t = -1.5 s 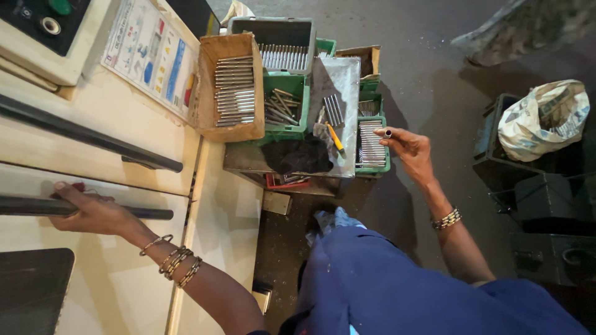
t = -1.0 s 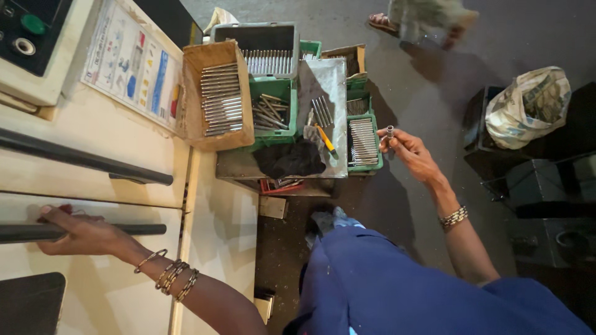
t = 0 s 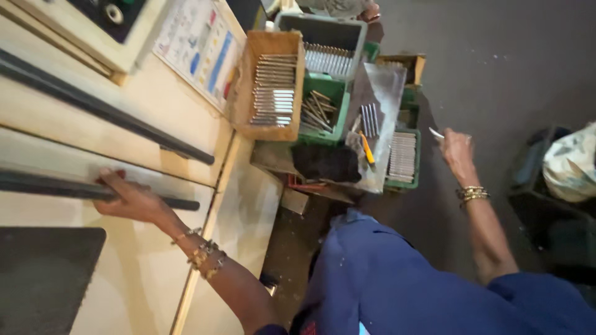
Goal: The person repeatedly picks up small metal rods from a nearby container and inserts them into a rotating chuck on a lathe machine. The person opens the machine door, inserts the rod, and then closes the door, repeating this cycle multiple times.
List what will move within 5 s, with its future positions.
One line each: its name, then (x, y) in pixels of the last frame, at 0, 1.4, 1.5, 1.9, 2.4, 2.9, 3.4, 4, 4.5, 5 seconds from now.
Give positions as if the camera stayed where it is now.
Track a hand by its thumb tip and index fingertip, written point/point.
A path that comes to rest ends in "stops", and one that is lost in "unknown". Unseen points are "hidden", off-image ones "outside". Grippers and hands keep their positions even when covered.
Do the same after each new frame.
small shiny metal rod: (438, 135) (370, 111) (373, 106) (386, 100) (335, 33) hidden hidden hidden hidden hidden
bunch of shiny metal rods: (370, 119) hidden hidden hidden (331, 41) (315, 51) (317, 55) (314, 50) (314, 50) (319, 53)
cream sliding machine door with window and black handle: (79, 237) (84, 184) (90, 190) (92, 220) (96, 207) (91, 200) (90, 207) stops
left hand: (101, 168)/(109, 174) (91, 171)/(93, 178) (91, 170)/(96, 178) (107, 168)/(103, 184) (106, 161)/(108, 172) (106, 157)/(111, 169) (105, 160)/(116, 174) (107, 161)/(117, 173) (106, 161)/(113, 173) (107, 161)/(112, 172)
right hand: (437, 143)/(439, 138) (368, 118)/(376, 109) (372, 114)/(377, 109) (384, 100)/(386, 99) (323, 36)/(327, 40) (311, 57)/(312, 54) (313, 63)/(324, 44) (317, 64)/(314, 40) (314, 62)/(312, 45) (313, 74)/(312, 70)

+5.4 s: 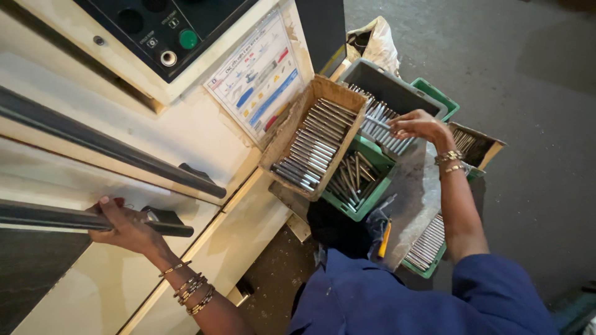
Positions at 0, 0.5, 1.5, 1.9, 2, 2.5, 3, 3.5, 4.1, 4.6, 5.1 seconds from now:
small shiny metal rod: hidden hidden hidden hidden hidden (328, 110) (313, 188) (299, 274) (243, 259) (201, 274) (116, 234)
cream sliding machine door with window and black handle: (65, 242) (66, 247) (38, 256) outside outside outside outside outside outside outside outside
left hand: (104, 197)/(109, 203) (102, 199)/(113, 207) (107, 202)/(115, 206) (109, 198)/(118, 200) (110, 198)/(120, 200) (115, 198)/(125, 199) (87, 208)/(109, 210) (90, 204)/(116, 210) (7, 288)/(40, 286) outside outside
right hand: (395, 124)/(389, 123) (371, 133)/(383, 124) (382, 92)/(387, 77) (323, 119)/(327, 111) (324, 121)/(326, 114) (317, 127)/(315, 120) (304, 194)/(316, 189) (294, 280)/(307, 273) (243, 266)/(249, 254) (202, 274)/(200, 275) (113, 229)/(117, 234)

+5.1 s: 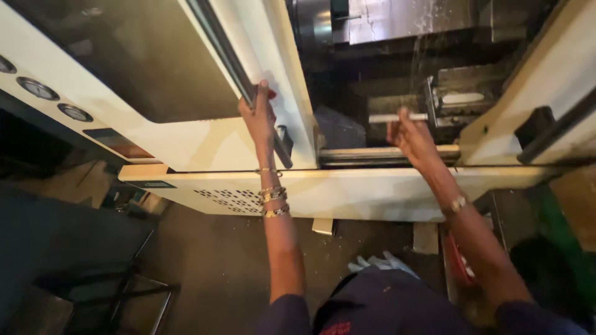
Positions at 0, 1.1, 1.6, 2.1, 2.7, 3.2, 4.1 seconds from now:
small shiny metal rod: (398, 117) (381, 7) (382, 5) (384, 6) outside outside outside
small shiny metal rod: (348, 18) (360, 2) (363, 0) outside (394, 16) (379, 11) (390, 9)
cream sliding machine door with window and black handle: (177, 70) (178, 60) (172, 57) (169, 52) (179, 49) (175, 51) (169, 56)
right hand: (403, 113)/(395, 118) (368, 0)/(363, 4) (370, 2)/(366, 7) outside/(369, 4) outside outside/(368, 1) (372, 11)/(374, 5)

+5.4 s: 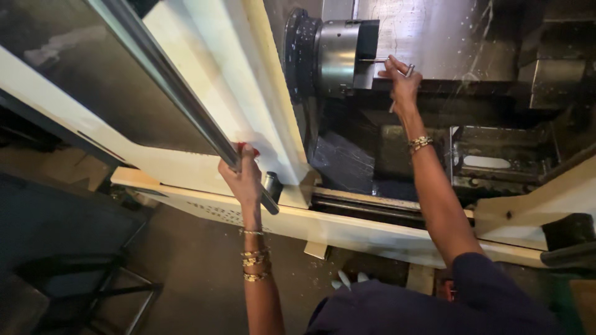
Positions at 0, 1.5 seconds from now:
small shiny metal rod: (374, 61) (376, 79)
small shiny metal rod: (402, 88) (566, 284)
cream sliding machine door with window and black handle: (158, 104) (190, 131)
right hand: (387, 67)/(389, 61) (548, 252)/(572, 263)

